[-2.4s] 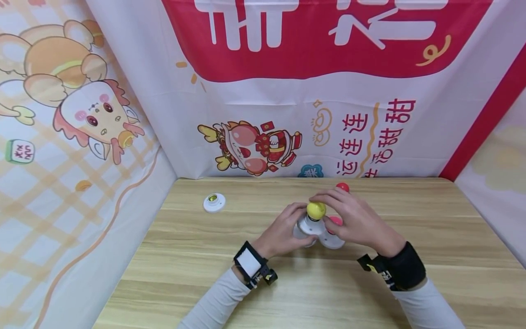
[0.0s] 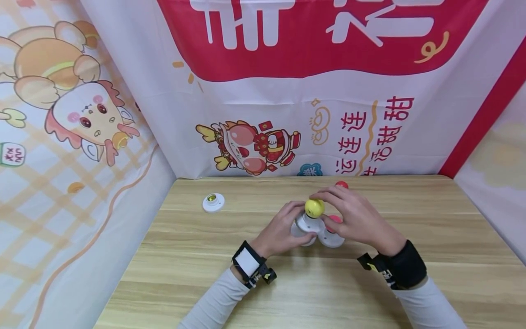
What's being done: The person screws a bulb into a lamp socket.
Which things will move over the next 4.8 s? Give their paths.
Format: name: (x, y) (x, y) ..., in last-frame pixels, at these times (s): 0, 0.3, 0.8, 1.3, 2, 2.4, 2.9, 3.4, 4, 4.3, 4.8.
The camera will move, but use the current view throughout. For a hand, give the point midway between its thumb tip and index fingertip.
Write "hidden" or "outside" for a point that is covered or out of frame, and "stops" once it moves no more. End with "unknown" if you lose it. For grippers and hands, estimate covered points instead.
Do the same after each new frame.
yellow bulb: (314, 207) (314, 207) (316, 211) (317, 210) (318, 209) (311, 204) (303, 207) (291, 211) (279, 215) (278, 217) (276, 221)
white lamp socket: (309, 224) (309, 223) (312, 227) (313, 226) (310, 225) (305, 221) (299, 223) (288, 227) (278, 230) (276, 231) (276, 235)
left hand: (309, 220) (308, 220) (311, 224) (312, 224) (311, 222) (307, 219) (298, 220) (285, 223) (275, 226) stops
right hand: (311, 209) (311, 209) (310, 212) (310, 213) (312, 212) (306, 207) (298, 209) (287, 214) (275, 217) (273, 218) (273, 222)

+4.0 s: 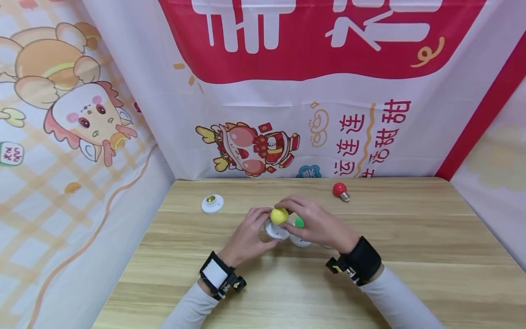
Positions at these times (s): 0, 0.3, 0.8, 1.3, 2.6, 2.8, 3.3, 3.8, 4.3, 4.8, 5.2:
left hand: (274, 227) (272, 228) (273, 230) (273, 231) (264, 223) (258, 217) (240, 206) (222, 199) (216, 200) (214, 202) (213, 204)
right hand: (275, 218) (272, 219) (272, 223) (272, 223) (292, 212) (305, 206) (330, 199) (338, 194) (335, 188) stops

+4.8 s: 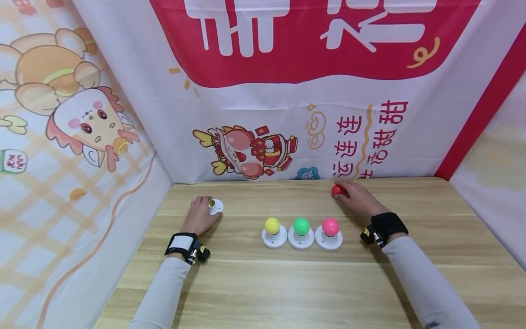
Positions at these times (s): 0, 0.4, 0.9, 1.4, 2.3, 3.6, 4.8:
red bulb: (338, 191) (340, 191) (341, 191) (341, 190) (338, 191) (327, 192) (312, 196)
white lamp socket: (215, 207) (215, 207) (215, 207) (218, 208) (230, 206) (248, 204) (276, 209)
left hand: (212, 204) (211, 207) (212, 207) (215, 208) (229, 207) (247, 205) (276, 211)
right hand: (330, 188) (333, 190) (334, 188) (334, 189) (328, 191) (318, 193) (304, 198)

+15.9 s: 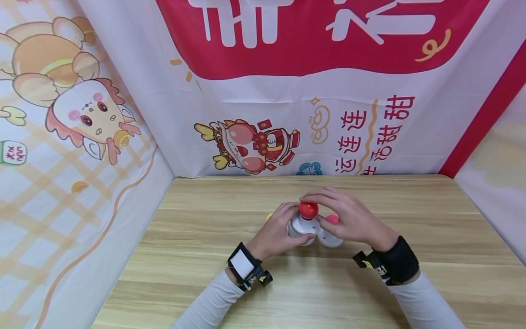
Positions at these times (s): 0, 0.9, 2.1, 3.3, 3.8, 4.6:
red bulb: (308, 209) (309, 210) (310, 211) (304, 205) (293, 203) (268, 207)
white lamp socket: (305, 225) (305, 226) (305, 225) (297, 220) (288, 218) (266, 222)
left hand: (306, 220) (306, 221) (308, 222) (302, 218) (288, 217) (266, 219)
right hand: (305, 209) (302, 211) (301, 212) (297, 206) (289, 204) (263, 208)

